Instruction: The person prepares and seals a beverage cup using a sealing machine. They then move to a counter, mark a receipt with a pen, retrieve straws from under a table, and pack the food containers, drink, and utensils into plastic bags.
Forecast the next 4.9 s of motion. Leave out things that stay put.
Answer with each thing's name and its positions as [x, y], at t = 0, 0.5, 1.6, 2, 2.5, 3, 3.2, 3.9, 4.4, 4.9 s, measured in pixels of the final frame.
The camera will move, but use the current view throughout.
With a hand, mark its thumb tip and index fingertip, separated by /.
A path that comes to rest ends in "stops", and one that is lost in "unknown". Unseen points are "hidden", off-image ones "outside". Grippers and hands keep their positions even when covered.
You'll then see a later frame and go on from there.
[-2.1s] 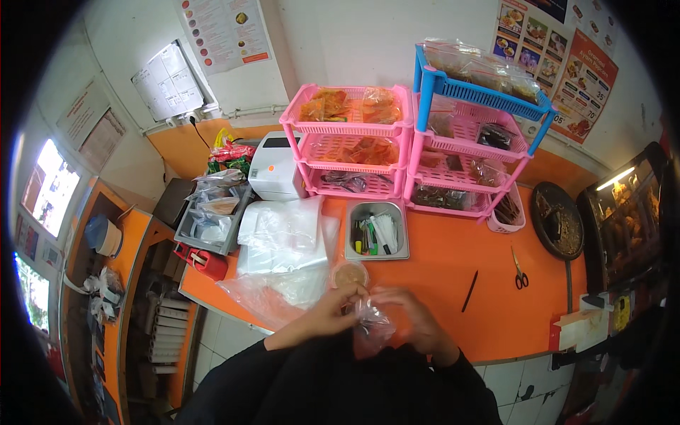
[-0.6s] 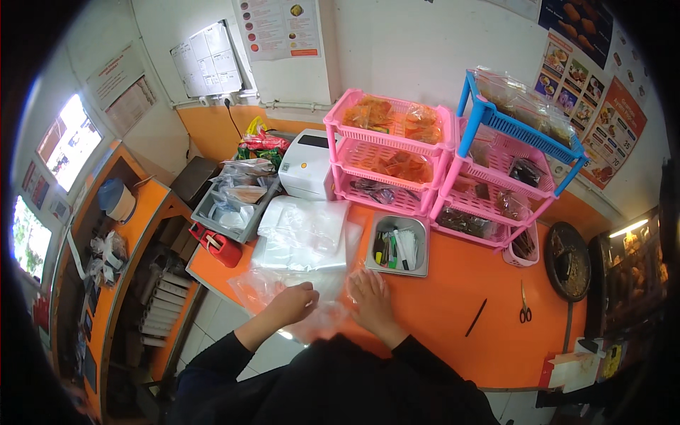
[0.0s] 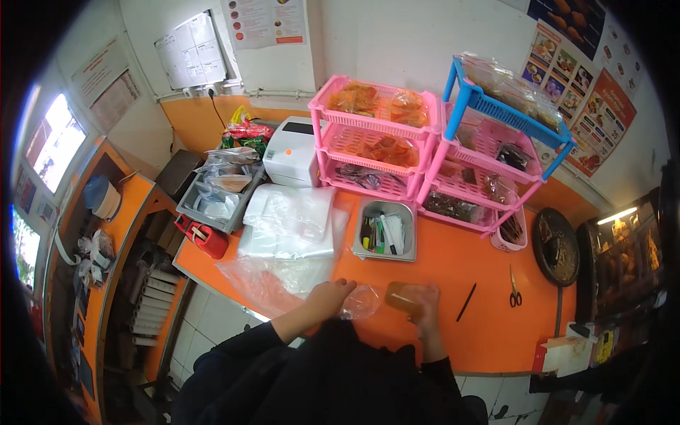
lidded plastic cup of brown drink: [405, 297] [378, 315] [391, 270] [395, 299] [392, 322] [403, 320] [400, 326] [413, 321] [415, 314] [396, 331]
small clear plastic bag: [359, 302] [371, 306] [384, 279] [392, 301] [389, 318] [397, 317] [394, 319] [409, 317] [425, 313] [400, 331]
left hand: [346, 304]/[350, 288] [367, 290]/[371, 292] [392, 308]/[390, 265] [386, 327]/[397, 276] [380, 354]/[396, 295] [381, 345]/[381, 278] [376, 347]/[383, 288] [377, 333]/[395, 320] [401, 310]/[414, 301] [390, 332]/[408, 309]
right hand: [413, 296]/[423, 283] [372, 321]/[384, 299] [396, 312]/[408, 300] [417, 323]/[429, 323] [384, 311]/[386, 276] [395, 310]/[398, 297] [386, 310]/[389, 296] [417, 305]/[428, 282] [442, 304]/[459, 270] [391, 347]/[384, 313]

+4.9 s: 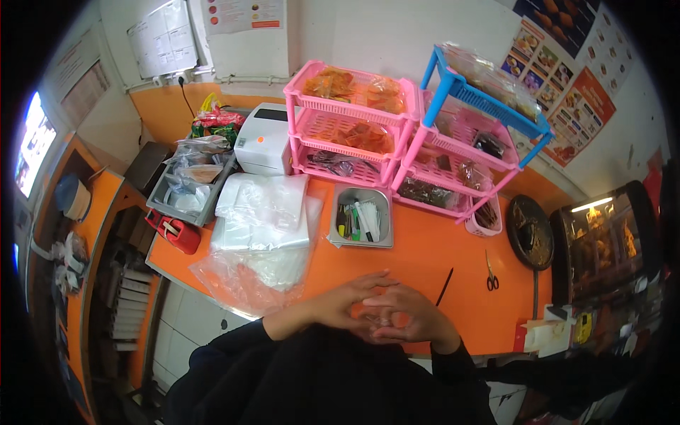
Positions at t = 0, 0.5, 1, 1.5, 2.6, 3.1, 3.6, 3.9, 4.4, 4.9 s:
lidded plastic cup of brown drink: [385, 320] [396, 325] [396, 325] [396, 325] [396, 325] [367, 321] [413, 273] [424, 253] stops
small clear plastic bag: [385, 319] [375, 324] [366, 321] [356, 316] [371, 320] [362, 318] [412, 272] [426, 251] stops
large clear plastic carrier bag: hidden hidden hidden hidden hidden hidden hidden hidden [251, 226] [229, 218]
left hand: [372, 321]/[388, 296] [379, 328]/[387, 305] [373, 304]/[369, 305] [363, 308]/[352, 309] [350, 329]/[358, 325] [334, 321]/[337, 315] [300, 287]/[299, 279] [287, 287]/[285, 279] [279, 294]/[267, 272] [266, 277]/[261, 259]
right hand: [376, 335]/[367, 302] [371, 319]/[384, 299] [371, 318]/[374, 306] [356, 317]/[362, 313] [371, 310]/[370, 311] [380, 308]/[387, 299] [405, 270]/[415, 255] [323, 263]/[320, 249] [263, 216]/[267, 206] [245, 205]/[252, 214]

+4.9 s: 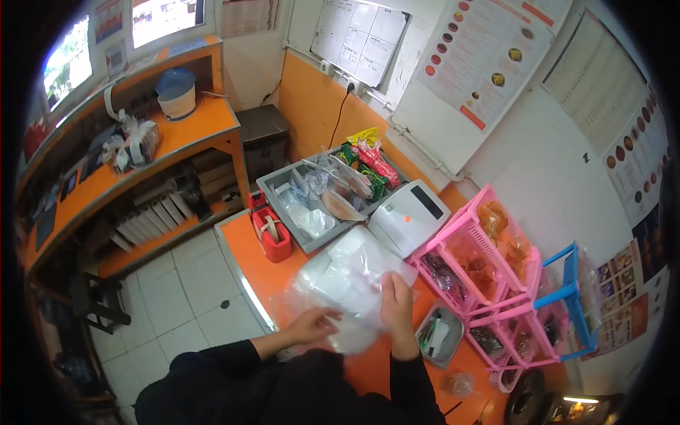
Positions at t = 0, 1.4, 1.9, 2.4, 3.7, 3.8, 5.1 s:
large clear plastic carrier bag: [359, 282] [390, 386] [363, 361] [427, 397] [415, 398] stops
left hand: [336, 333]/[340, 314] [372, 381]/[372, 375] [374, 313]/[374, 309] [394, 377]/[396, 380] [452, 389]/[452, 374] [462, 393]/[466, 381] outside
right hand: [383, 283]/[380, 291] [381, 376]/[377, 374] [400, 403]/[393, 411] [399, 409]/[408, 402] unknown

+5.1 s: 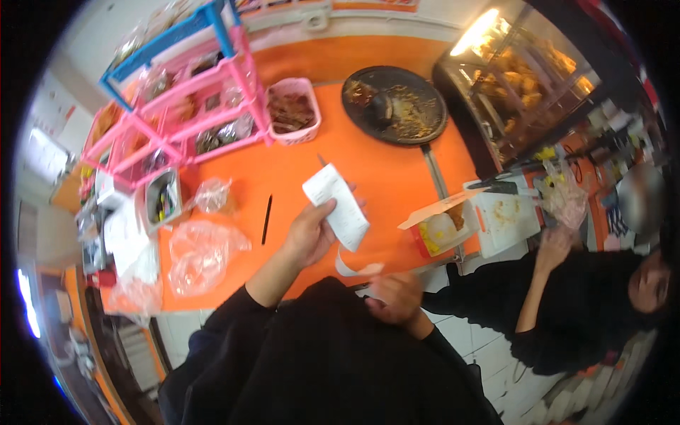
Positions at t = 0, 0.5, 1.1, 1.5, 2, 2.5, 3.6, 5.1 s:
long white paper receipt: [339, 210] [354, 235] [360, 240] [307, 250] [272, 278] [255, 246] stops
cardboard meal box with chicken and rice: [443, 228] [443, 228] [443, 228] [443, 225] [356, 231] [304, 215] stops
black pen: [267, 220] [267, 220] [267, 220] [267, 220] [267, 220] [273, 204] [284, 269] [281, 276]
left hand: [333, 198]/[349, 186] [349, 220]/[368, 206] [345, 218]/[356, 207] [302, 241]/[298, 225] [279, 289]/[280, 266] [264, 298]/[259, 255] [272, 280]/[264, 230] unknown
right hand: [373, 292]/[372, 283] [391, 270]/[399, 252] [376, 280]/[380, 273] [412, 253]/[422, 245] [325, 243]/[327, 235] [266, 217]/[268, 205] [274, 263]/[276, 261] [275, 271]/[275, 267]

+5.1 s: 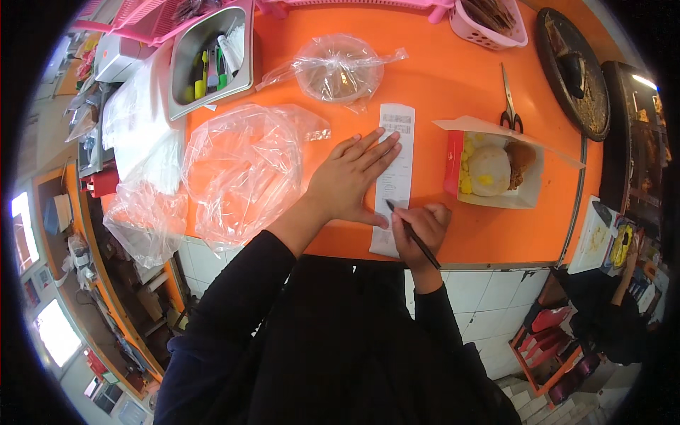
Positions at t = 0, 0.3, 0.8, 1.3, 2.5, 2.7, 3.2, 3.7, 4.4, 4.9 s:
black pen: [413, 234] [414, 230] [445, 243] [416, 238] [424, 191] stops
dark green sauce packet: hidden hidden hidden hidden hidden hidden hidden hidden [623, 117] [534, 217]
right hand: [395, 215]/[399, 210] [397, 212]/[402, 208] [425, 224]/[433, 221] [396, 222]/[401, 216] [385, 1]/outside outside outside outside [616, 100]/[601, 86] [531, 203]/[525, 193]

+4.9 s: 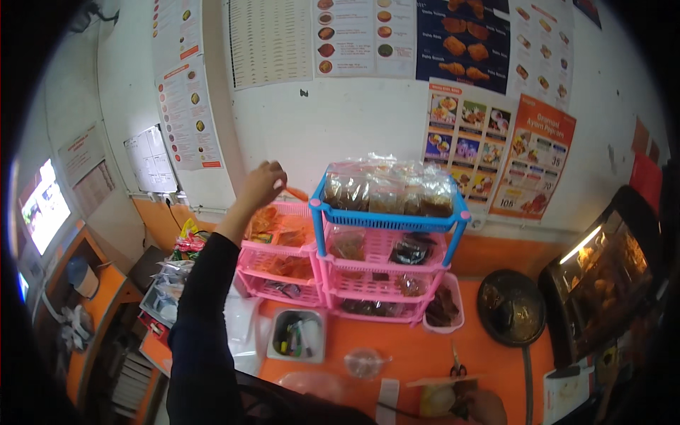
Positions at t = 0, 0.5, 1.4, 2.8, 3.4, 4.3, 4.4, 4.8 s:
dark green sauce packet: [463, 407] [440, 386] hidden hidden hidden hidden hidden hidden
orange sauce packet: [296, 193] [386, 394] hidden hidden hidden hidden hidden hidden
left hand: [282, 186]/[281, 185] [370, 373]/[373, 368] [427, 408]/[413, 382] [419, 394]/[414, 382] [414, 395]/[420, 394] [421, 423]/[435, 389] [420, 423]/[435, 390] [417, 419]/[437, 396]
right hand: [463, 402]/[463, 399] [478, 393]/[483, 381] [466, 391]/[471, 378] [467, 392]/[471, 380] [469, 401]/[471, 384] [451, 415]/[448, 389] [456, 420]/[446, 393] [448, 423]/[440, 402]

